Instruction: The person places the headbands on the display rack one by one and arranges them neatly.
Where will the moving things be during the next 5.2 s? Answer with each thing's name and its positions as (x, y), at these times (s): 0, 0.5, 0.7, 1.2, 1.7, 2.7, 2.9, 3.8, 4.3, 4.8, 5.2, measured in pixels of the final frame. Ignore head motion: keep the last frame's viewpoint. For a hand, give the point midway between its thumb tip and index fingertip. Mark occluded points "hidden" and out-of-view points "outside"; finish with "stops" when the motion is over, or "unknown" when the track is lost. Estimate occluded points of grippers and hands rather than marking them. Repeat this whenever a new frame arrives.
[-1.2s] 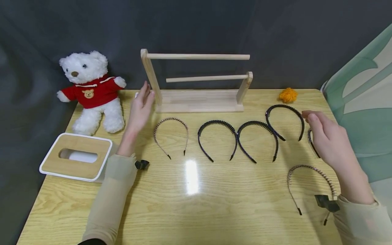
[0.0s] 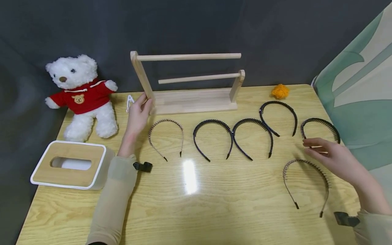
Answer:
pink beaded toothed headband: (304, 161) (304, 161) (304, 161) (300, 161) (301, 161) (300, 160) (302, 161) (310, 164) (316, 145) (316, 131) (311, 120)
right hand: (308, 146) (310, 159) (309, 161) (311, 163) (311, 165) (313, 163) (314, 163) (325, 170) (329, 155) (325, 143) (321, 131)

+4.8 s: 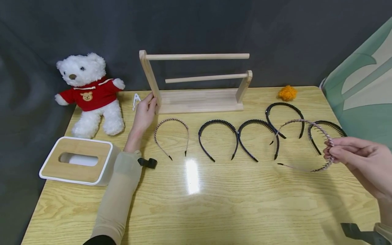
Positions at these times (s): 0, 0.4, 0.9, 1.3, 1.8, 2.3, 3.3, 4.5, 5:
pink beaded toothed headband: (325, 134) (321, 122) (313, 107) (304, 94) (296, 83) (292, 75) (284, 59) (255, 52) (239, 52)
right hand: (334, 146) (329, 134) (319, 118) (308, 103) (300, 92) (297, 87) (287, 70) (258, 59) (242, 59)

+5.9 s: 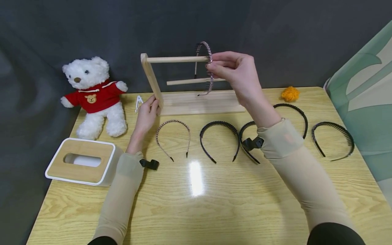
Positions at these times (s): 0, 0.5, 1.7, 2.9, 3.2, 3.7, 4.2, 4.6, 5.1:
pink beaded toothed headband: (209, 56) (194, 58) (161, 62) (157, 64) stops
right hand: (213, 63) (197, 62) (164, 64) (160, 65) (164, 65) (190, 60) (215, 64) (233, 64) (274, 73)

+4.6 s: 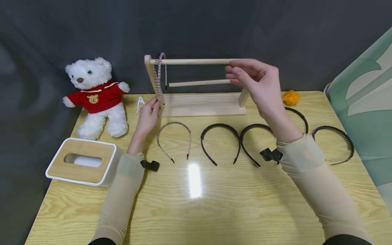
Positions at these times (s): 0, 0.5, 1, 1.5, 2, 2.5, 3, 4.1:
right hand: (236, 67) (276, 76) (300, 89) (322, 97) (337, 108) (347, 117) (347, 127) (348, 134)

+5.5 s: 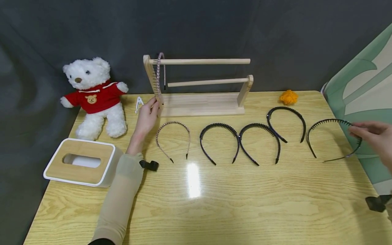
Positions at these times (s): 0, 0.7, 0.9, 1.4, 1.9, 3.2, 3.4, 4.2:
black headband with blue rhinestones: (344, 122) (349, 108) (347, 104) (336, 100) (328, 92) (298, 74) (296, 68) (285, 59)
right hand: (355, 126) (360, 114) (359, 113) (346, 107) (339, 100) (308, 81) (304, 76) (292, 64)

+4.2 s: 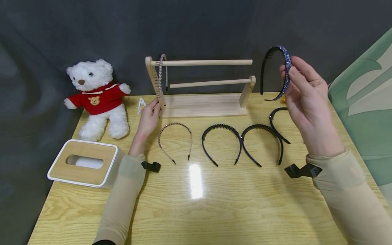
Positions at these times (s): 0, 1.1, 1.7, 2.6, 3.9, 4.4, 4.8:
black headband with blue rhinestones: (287, 59) (267, 52) (255, 52) (230, 54) (188, 56) (178, 58) (174, 65)
right hand: (294, 64) (273, 55) (260, 55) (236, 56) (196, 58) (185, 61) (181, 69)

